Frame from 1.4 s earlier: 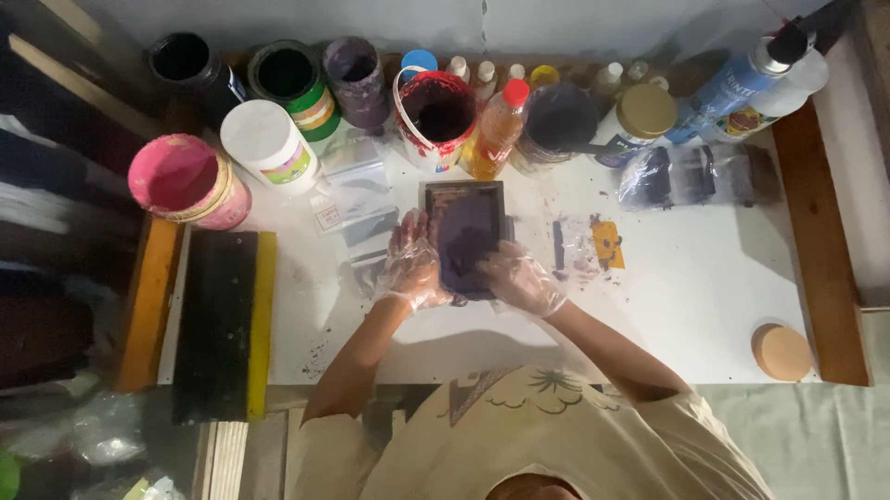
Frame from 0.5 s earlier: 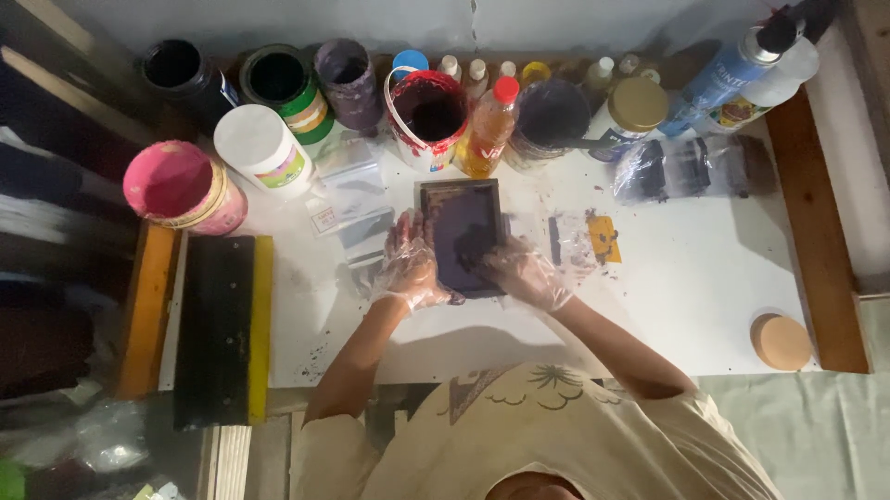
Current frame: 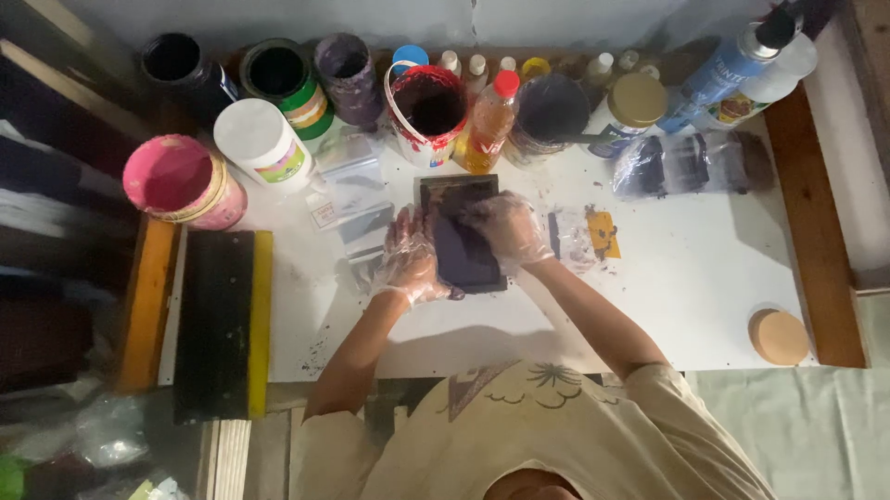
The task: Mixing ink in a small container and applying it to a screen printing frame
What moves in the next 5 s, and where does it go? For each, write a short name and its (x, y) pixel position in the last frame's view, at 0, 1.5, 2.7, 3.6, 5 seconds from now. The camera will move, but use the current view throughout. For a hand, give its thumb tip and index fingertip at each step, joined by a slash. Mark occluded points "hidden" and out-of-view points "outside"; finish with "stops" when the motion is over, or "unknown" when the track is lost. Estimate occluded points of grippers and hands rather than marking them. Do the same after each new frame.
small wooden screen printing frame: (463, 235) (458, 235) (452, 237) (449, 231) (399, 237)
small ink-covered squeegee: (470, 215) (468, 281) (468, 281) (460, 286) (411, 306)
left hand: (423, 235)/(438, 204) (446, 242)/(421, 212) (437, 234)/(410, 218) (424, 231)/(409, 219) (375, 238)/(355, 237)
right hand: (459, 227)/(463, 216) (514, 270)/(519, 251) (579, 230)/(571, 227) (587, 225)/(570, 230) (506, 267)/(506, 258)

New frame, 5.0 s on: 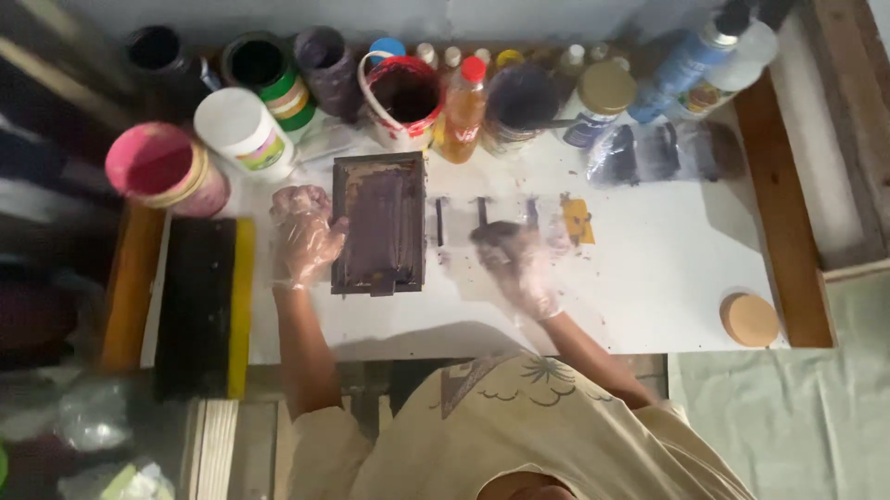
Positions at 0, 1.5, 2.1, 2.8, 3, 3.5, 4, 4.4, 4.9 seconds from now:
small wooden screen printing frame: (378, 224) (216, 325) (209, 320) stops
clear plastic strip with dark printed stripes: (466, 221) (466, 221) (466, 221) (489, 212) stops
left hand: (348, 218)/(329, 218) (166, 316)/(150, 349) (279, 239)/(261, 245) (426, 205)/(415, 190) (426, 210)/(415, 191) (426, 213)/(414, 193) (424, 217)/(414, 203) (421, 212)/(419, 213) (425, 207)/(421, 206)
right hand: (475, 247)/(477, 239) (267, 368)/(264, 369) (483, 214)/(472, 211) (571, 191)/(575, 183) (571, 185)/(581, 183) (560, 191)/(563, 182) (554, 189)/(558, 185) (551, 193)/(556, 192) (557, 199)/(557, 190)

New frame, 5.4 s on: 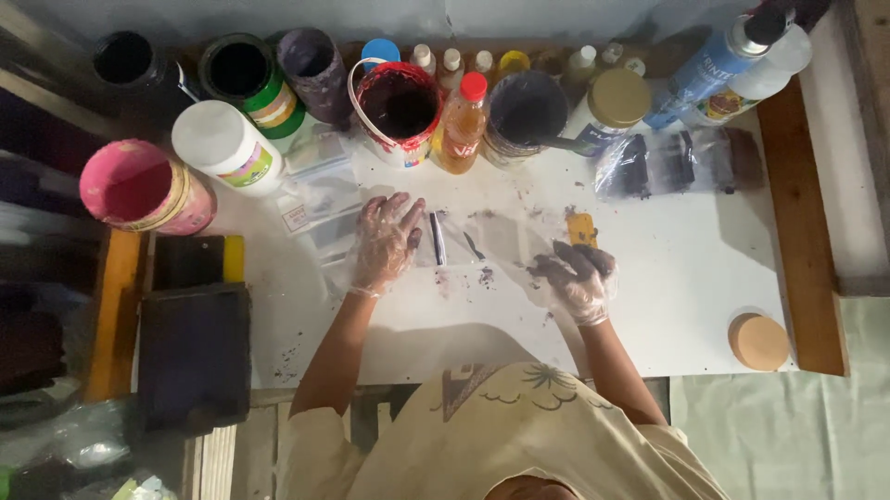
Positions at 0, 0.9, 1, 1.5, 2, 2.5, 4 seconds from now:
clear plastic strip with dark printed stripes: (477, 244) (474, 249) (477, 254) (473, 256) (631, 217) (696, 160) (707, 168)
left hand: (418, 232)/(422, 204) (381, 233)/(383, 233) (382, 237)/(384, 238) (378, 246)/(377, 244) (541, 193)/(538, 189) (603, 152)/(596, 156) (655, 172)/(619, 188)
right hand: (540, 266)/(541, 265) (567, 250)/(564, 248) (569, 249)/(568, 248) (572, 236)/(575, 237) (726, 212)/(732, 213) (792, 139)/(789, 142) (787, 123)/(793, 120)

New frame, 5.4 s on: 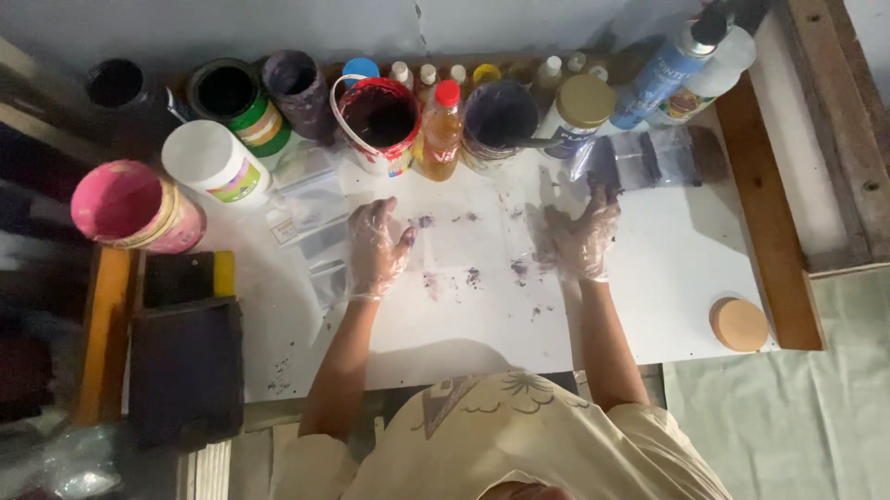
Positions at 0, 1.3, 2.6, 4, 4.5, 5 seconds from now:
left hand: (414, 230)/(394, 198) (419, 237)/(398, 201) (415, 234)/(396, 201) (406, 265)/(380, 204) (400, 258)/(376, 203) (392, 244)/(364, 199)
right hand: (553, 206)/(605, 179) (544, 202)/(559, 187) (555, 199)/(569, 179) (599, 201)/(601, 193) stops

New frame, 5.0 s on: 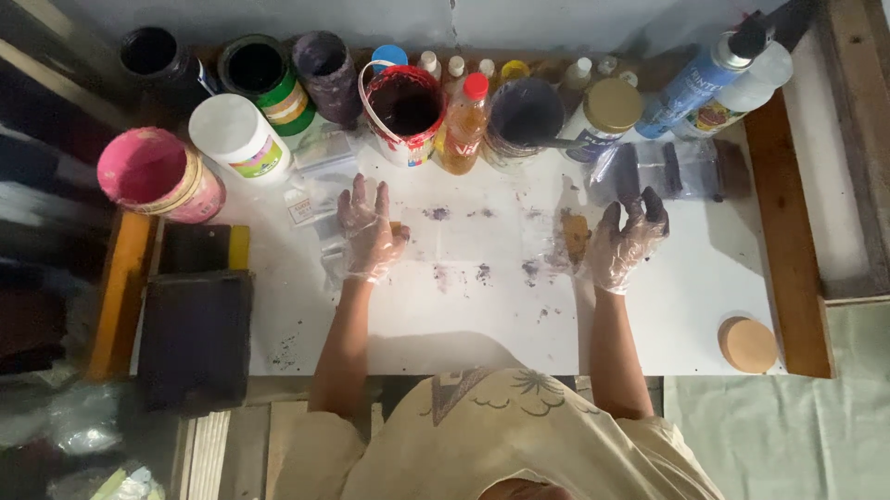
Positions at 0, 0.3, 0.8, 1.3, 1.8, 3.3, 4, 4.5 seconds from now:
small tub of dark purple ink: (524, 119) (524, 119) (524, 119) (524, 119) (524, 119) (526, 147) (528, 165) (532, 171)
ink-stained stirring spatula: (558, 143) (558, 143) (558, 143) (558, 143) (558, 143) (538, 206) (542, 196) (563, 192)
left hand: (405, 231)/(381, 184) (397, 226)/(381, 185) (380, 199)/(380, 190) (394, 218)/(389, 229) (406, 235)/(410, 225) (491, 190)/(503, 175) (503, 196)/(494, 181) (504, 198)/(497, 179)
right hand: (618, 206)/(624, 197) (619, 207)/(623, 198) (609, 209)/(610, 201) (529, 237)/(525, 240) (491, 209)/(518, 192) (537, 211)/(538, 208) (536, 208)/(536, 200) (556, 197)/(557, 197)

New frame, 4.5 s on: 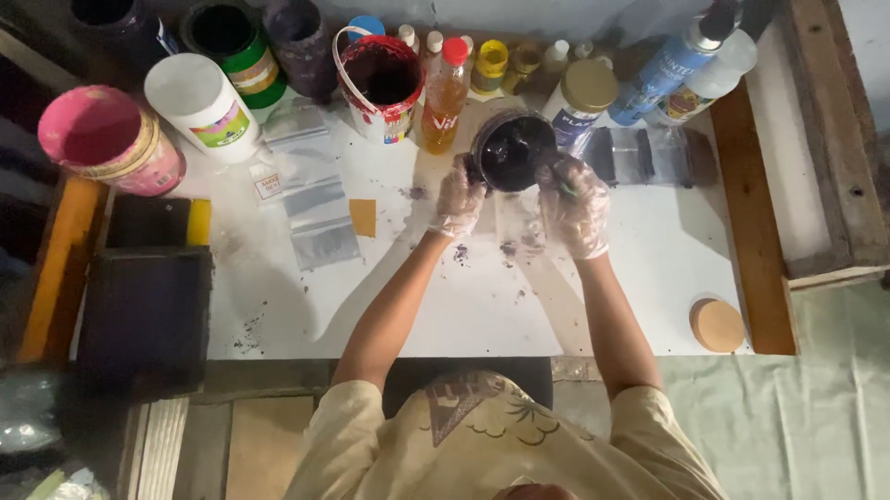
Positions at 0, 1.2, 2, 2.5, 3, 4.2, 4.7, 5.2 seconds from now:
small tub of dark purple ink: (513, 153) (508, 142) (505, 141) (507, 143) (509, 148) (506, 145) stops
ink-stained stirring spatula: (547, 164) (545, 153) (538, 168) (537, 169) (515, 183) (530, 174) (544, 167) (519, 177)
right hand: (539, 166)/(540, 167) (545, 166)/(544, 157) (539, 182)/(568, 158) (516, 197)/(513, 178) (517, 203)/(504, 190) (554, 166)/(548, 164) (571, 172)/(562, 165) (519, 182)/(520, 174)

